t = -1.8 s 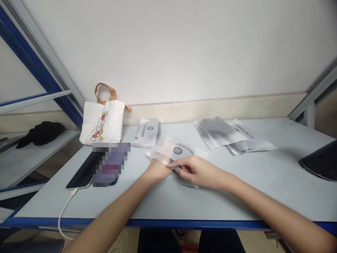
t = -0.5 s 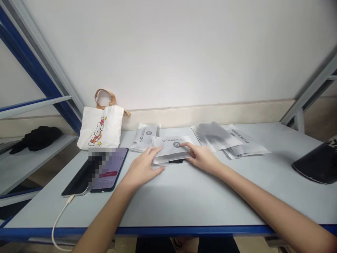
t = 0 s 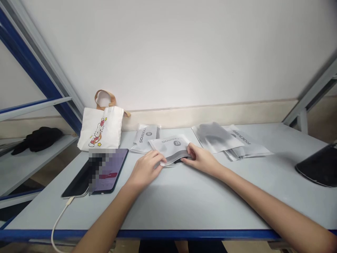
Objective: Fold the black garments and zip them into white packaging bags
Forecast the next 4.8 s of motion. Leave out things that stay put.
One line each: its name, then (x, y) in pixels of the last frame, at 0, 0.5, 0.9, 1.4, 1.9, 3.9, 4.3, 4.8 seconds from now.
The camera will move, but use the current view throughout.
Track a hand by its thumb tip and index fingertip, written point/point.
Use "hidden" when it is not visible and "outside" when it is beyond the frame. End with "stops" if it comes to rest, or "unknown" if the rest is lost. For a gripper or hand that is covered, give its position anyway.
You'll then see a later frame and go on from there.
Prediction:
frosted white zip bag with ROCKBROS logo: (171, 150) (178, 148) (175, 149) (177, 155) (178, 147) (161, 140) stops
left hand: (159, 163)/(165, 164) (166, 160)/(170, 160) (166, 162)/(169, 162) (171, 168)/(169, 155) (154, 152)/(163, 139) unknown
right hand: (185, 159)/(191, 155) (178, 162)/(175, 155) (180, 162)/(175, 158) (200, 137)/(198, 135) (198, 139)/(198, 132) unknown

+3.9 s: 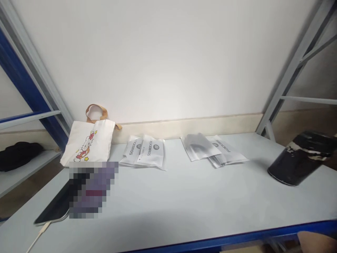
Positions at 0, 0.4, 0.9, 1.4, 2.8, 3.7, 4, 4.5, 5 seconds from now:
frosted white zip bag with plain back: (200, 146) (200, 146) (197, 144) (198, 143) (170, 164) (221, 194) (212, 201) (202, 175) (189, 144)
black garment: hidden hidden hidden hidden hidden (204, 183) (205, 187) (154, 137) (170, 181)

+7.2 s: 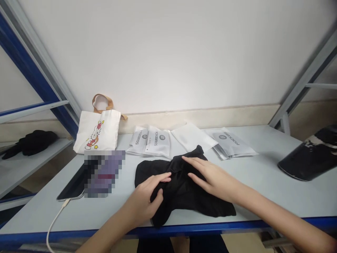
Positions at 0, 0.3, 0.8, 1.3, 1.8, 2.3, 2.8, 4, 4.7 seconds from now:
black garment: (183, 188) (183, 183) (186, 182) (176, 186) (178, 190) (181, 191) (202, 196) (196, 200) (193, 190)
left hand: (158, 191)/(171, 175) (150, 163)/(157, 150) (183, 182)/(182, 160) (125, 168)/(122, 158) (154, 199)/(150, 166) (132, 181)/(131, 165) (177, 168)/(178, 152) (145, 187)/(158, 172) (156, 206)/(162, 205)
right hand: (192, 174)/(184, 157) (192, 176)/(185, 152) (193, 180)/(188, 155) (193, 178)/(192, 152) (191, 197)/(184, 164) (178, 175)/(175, 159) (197, 158)/(192, 151) (235, 182)/(222, 177) (244, 201)/(235, 199)

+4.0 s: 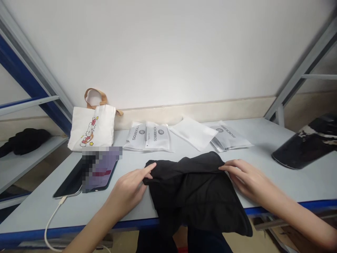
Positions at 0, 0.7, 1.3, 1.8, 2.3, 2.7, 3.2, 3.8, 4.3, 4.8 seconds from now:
frosted white zip bag with plain back: (193, 133) (193, 133) (193, 133) (193, 133) (193, 133) (193, 133) (195, 129) (210, 145) (196, 136) (198, 137)
black garment: (194, 192) (190, 182) (187, 172) (204, 169) (197, 168) (178, 168) (183, 171) (192, 201) (192, 158) (184, 155)
left hand: (143, 181)/(156, 166) (154, 199)/(160, 198) (157, 173)/(154, 162) (191, 152)/(185, 145) (217, 181)/(229, 162) (191, 200)/(205, 174) (189, 195)/(205, 187) (183, 223)/(193, 204) (185, 161)/(196, 156) (179, 156)/(188, 150)
right hand: (231, 173)/(219, 168) (239, 190)/(231, 189) (197, 187)/(195, 159) (165, 194)/(177, 167) (174, 202)/(173, 190) (201, 139)/(195, 138) (194, 137)/(192, 138) (198, 154)/(187, 146) (198, 139)/(188, 139) (195, 147)/(182, 144)

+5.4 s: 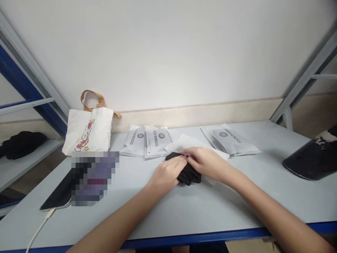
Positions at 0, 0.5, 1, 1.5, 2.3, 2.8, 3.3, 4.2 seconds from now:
frosted white zip bag with plain back: (197, 151) (191, 174) (190, 174) (192, 171) (202, 170) (204, 169) (203, 170) (223, 178)
black garment: (185, 170) (188, 182) (192, 176) (188, 179) (193, 172) (189, 168) (186, 168) hidden
left hand: (182, 168)/(190, 162) (185, 171)/(189, 170) (188, 171)/(195, 164) (192, 190)/(194, 165) (195, 186)/(194, 177) (205, 197)/(201, 193) (203, 197)/(207, 198) (182, 173)/(186, 172)
right hand: (190, 158)/(178, 156) (188, 172)/(167, 167) (211, 227)/(193, 200) (220, 200)/(211, 195) (219, 199)/(212, 198) (221, 199)/(215, 197) (226, 206)/(210, 201) (280, 181)/(277, 173)

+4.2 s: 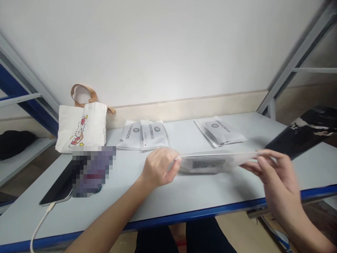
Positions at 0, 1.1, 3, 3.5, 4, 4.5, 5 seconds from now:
frosted white zip bag with plain back: (213, 162) (163, 134) (171, 131) stops
frosted ROCKBROS zip bag with barcode sticker: (220, 131) (220, 131) (220, 131) (220, 131) (214, 135) (174, 154) (180, 143)
left hand: (176, 159)/(181, 158) (195, 180)/(206, 168) unknown
right hand: (259, 160)/(257, 154) (167, 129)/(169, 123) unknown

